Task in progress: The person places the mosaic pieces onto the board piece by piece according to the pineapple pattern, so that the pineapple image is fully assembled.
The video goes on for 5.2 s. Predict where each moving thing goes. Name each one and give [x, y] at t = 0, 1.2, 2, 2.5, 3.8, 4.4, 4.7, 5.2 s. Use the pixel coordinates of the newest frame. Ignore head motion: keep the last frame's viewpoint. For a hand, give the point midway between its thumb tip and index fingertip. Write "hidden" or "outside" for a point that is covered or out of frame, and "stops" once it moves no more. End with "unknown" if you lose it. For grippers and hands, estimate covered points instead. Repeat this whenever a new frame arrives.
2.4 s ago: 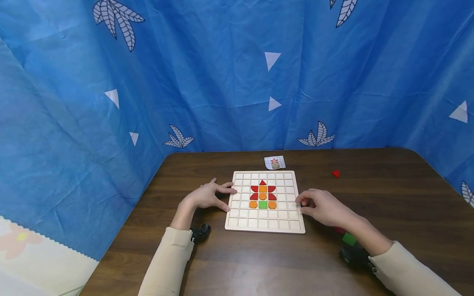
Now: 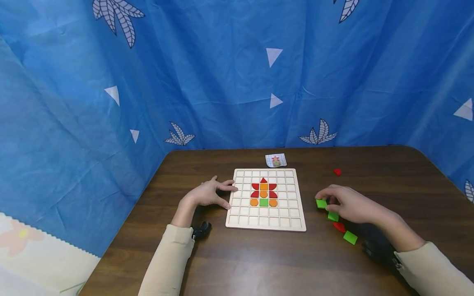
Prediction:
green square tile: [321, 203] [260, 205] [254, 210] stops
right hand: [322, 207] [260, 207] [254, 214] [255, 214] [278, 210] [304, 208] [318, 207] [329, 205]

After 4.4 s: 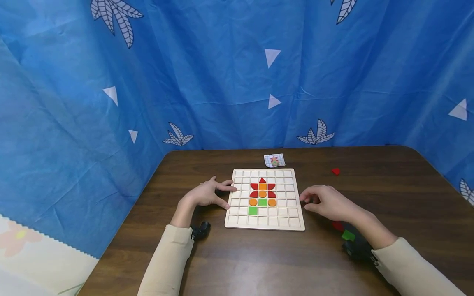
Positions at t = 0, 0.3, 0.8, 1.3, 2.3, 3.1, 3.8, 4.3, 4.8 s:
orange round tile: [324, 204] [324, 204] [324, 204] [325, 204] [276, 202] [262, 209] stops
right hand: [303, 207] [317, 206] [327, 205] [326, 207] [277, 206] [261, 212] [262, 213] [264, 210] [270, 210]

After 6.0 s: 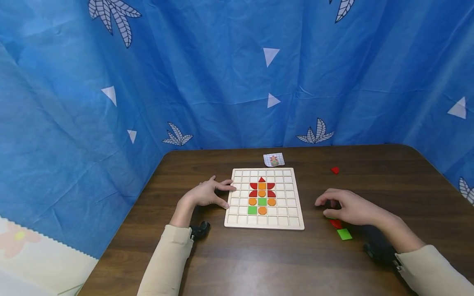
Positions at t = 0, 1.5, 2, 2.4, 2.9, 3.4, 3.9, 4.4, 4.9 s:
green square tile: hidden [307, 207] [283, 208] [272, 210] stops
right hand: [321, 212] [309, 210] [285, 211] [274, 215] [274, 214] [290, 212] [317, 220] [335, 223] [339, 221]

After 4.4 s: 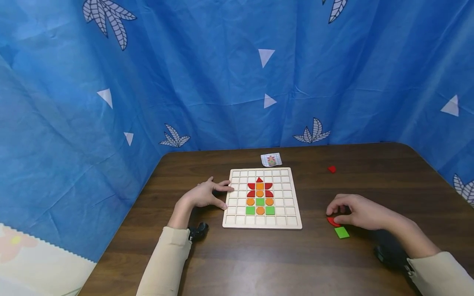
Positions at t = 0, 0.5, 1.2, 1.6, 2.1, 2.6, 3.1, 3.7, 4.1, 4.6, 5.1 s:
red quarter-circle tile: [333, 221] [334, 215] [325, 209] [300, 202] [270, 208] [255, 214] [250, 219] stops
right hand: [332, 221] [336, 220] [326, 214] [302, 208] [272, 212] [256, 219] [252, 224] [252, 224] [259, 222] [285, 222] [319, 233]

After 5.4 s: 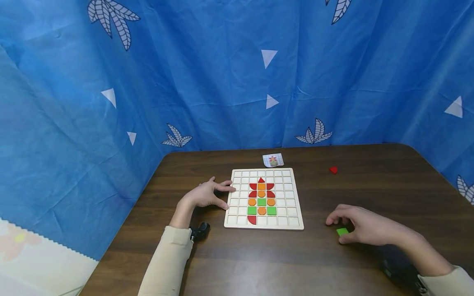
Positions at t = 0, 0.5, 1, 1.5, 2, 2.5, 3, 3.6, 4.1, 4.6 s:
green square tile: [342, 232] [340, 225] [335, 223] [313, 215] [287, 214] [268, 217] [262, 219] stops
right hand: [334, 237] [336, 231] [333, 227] [312, 218] [288, 218] [268, 223] [261, 225] [270, 227] [292, 202] [320, 172]

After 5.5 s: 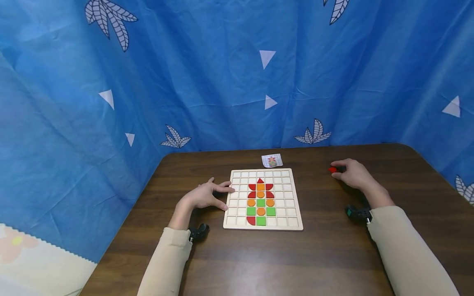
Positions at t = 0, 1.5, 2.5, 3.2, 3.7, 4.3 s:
red quarter-circle tile: [333, 169] [323, 182] [285, 207] [271, 218] stops
right hand: [334, 170] [322, 186] [282, 213] [268, 225] stops

